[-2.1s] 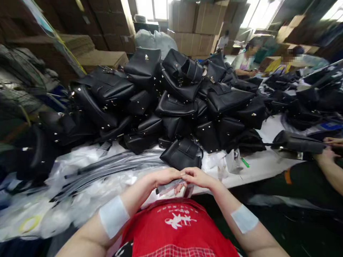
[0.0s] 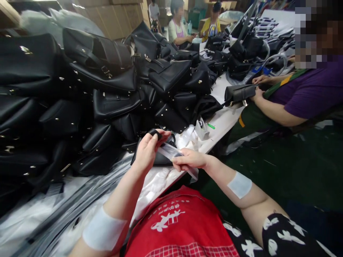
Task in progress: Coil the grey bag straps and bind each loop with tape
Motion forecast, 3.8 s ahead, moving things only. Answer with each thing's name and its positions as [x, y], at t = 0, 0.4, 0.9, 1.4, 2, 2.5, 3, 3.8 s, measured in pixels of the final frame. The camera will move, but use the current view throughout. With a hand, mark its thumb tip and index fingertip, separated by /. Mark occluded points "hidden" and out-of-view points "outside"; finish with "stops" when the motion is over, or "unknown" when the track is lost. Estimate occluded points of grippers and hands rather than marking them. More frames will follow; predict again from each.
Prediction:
grey plastic-sleeved strap: [169, 151] [165, 149] [174, 159] [165, 161] [169, 166] [146, 141] [161, 152] [121, 150]
left hand: [158, 135]/[162, 132] [157, 138]/[162, 138] [171, 164]/[168, 179] [157, 157]/[161, 163] [163, 171]/[163, 171] [116, 132]/[134, 145] [154, 156]/[155, 172] [109, 130]/[119, 130]
right hand: [171, 160]/[179, 172] [167, 157]/[175, 171] [174, 166]/[170, 153] [177, 164]/[177, 180] [174, 174]/[177, 182] [165, 170]/[164, 163] [168, 150]/[170, 156] [139, 168]/[140, 177]

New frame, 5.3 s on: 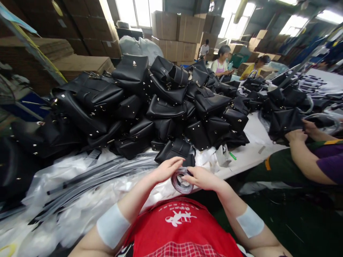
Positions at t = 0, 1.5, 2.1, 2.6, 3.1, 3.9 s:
grey plastic-sleeved strap: [182, 181] [179, 196] [179, 196] [180, 197] [178, 197] [178, 200]
white paper strip: hidden hidden [230, 172] [193, 190] [185, 189] [186, 180]
left hand: [182, 163]/[185, 162] [185, 179]/[183, 185] [184, 178]/[185, 183] [185, 177]/[189, 182] [182, 177]/[186, 181] [187, 186]/[185, 192]
right hand: [183, 177]/[183, 176] [213, 176]/[213, 173] [228, 174]/[228, 178] [208, 193]/[211, 201] [191, 193]/[194, 199] [187, 173]/[186, 187]

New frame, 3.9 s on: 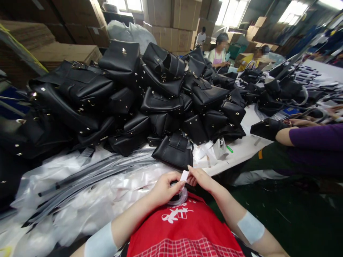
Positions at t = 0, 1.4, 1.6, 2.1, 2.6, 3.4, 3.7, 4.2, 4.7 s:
grey plastic-sleeved strap: [177, 196] [181, 192] [178, 186] [180, 174] [189, 175] [190, 170] [188, 163] [179, 167] [178, 177]
white paper strip: [184, 176] [185, 180] [183, 176] [183, 168] [188, 170] [190, 167] [186, 163] [177, 166] [180, 170]
left hand: [185, 181]/[184, 187] [188, 186]/[186, 181] [184, 179]/[185, 173] [185, 167]/[183, 163] [191, 167]/[187, 165] [192, 165]/[188, 161] [188, 163]/[184, 158] [178, 166]/[176, 161] [177, 168]/[179, 166]
right hand: [185, 168]/[185, 182] [184, 180]/[184, 182] [187, 180]/[179, 173] [213, 158]/[211, 151] [225, 148]/[225, 149] [226, 157]/[226, 161] [201, 160]/[201, 163] [180, 168]/[183, 173] [173, 170]/[174, 177]

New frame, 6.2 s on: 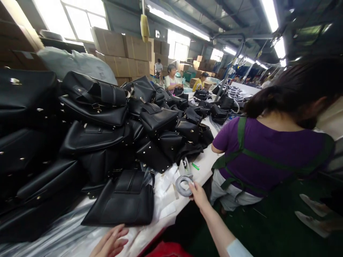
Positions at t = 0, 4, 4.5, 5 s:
right hand: [188, 185]/[186, 187] [131, 227]/[128, 217] unknown

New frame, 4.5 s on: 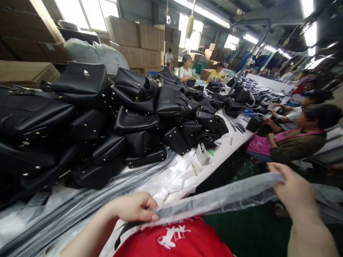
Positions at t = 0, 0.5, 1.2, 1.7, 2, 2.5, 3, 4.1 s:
grey plastic-sleeved strap: [214, 200] [180, 198] [175, 192] [179, 170] [186, 167] [192, 168] [200, 143] [203, 169]
left hand: [159, 223]/[147, 227] [177, 206]/[170, 219] [152, 200]/[145, 213] [176, 147]/[181, 146] [186, 167]/[186, 171] [191, 169]/[184, 180] [191, 136]/[198, 143] [203, 166]/[200, 169]

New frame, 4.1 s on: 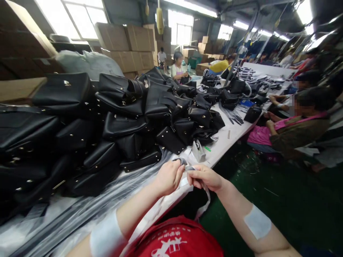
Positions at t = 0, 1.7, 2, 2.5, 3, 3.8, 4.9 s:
grey plastic-sleeved strap: [187, 168] [137, 177] [155, 177] [135, 155] [158, 171] [151, 183] [156, 184]
left hand: [186, 166]/[185, 169] [137, 173]/[149, 173] [146, 175]/[147, 197] [116, 147]/[130, 153] [156, 170]/[149, 188] [141, 168]/[152, 181] [154, 171]/[155, 170]

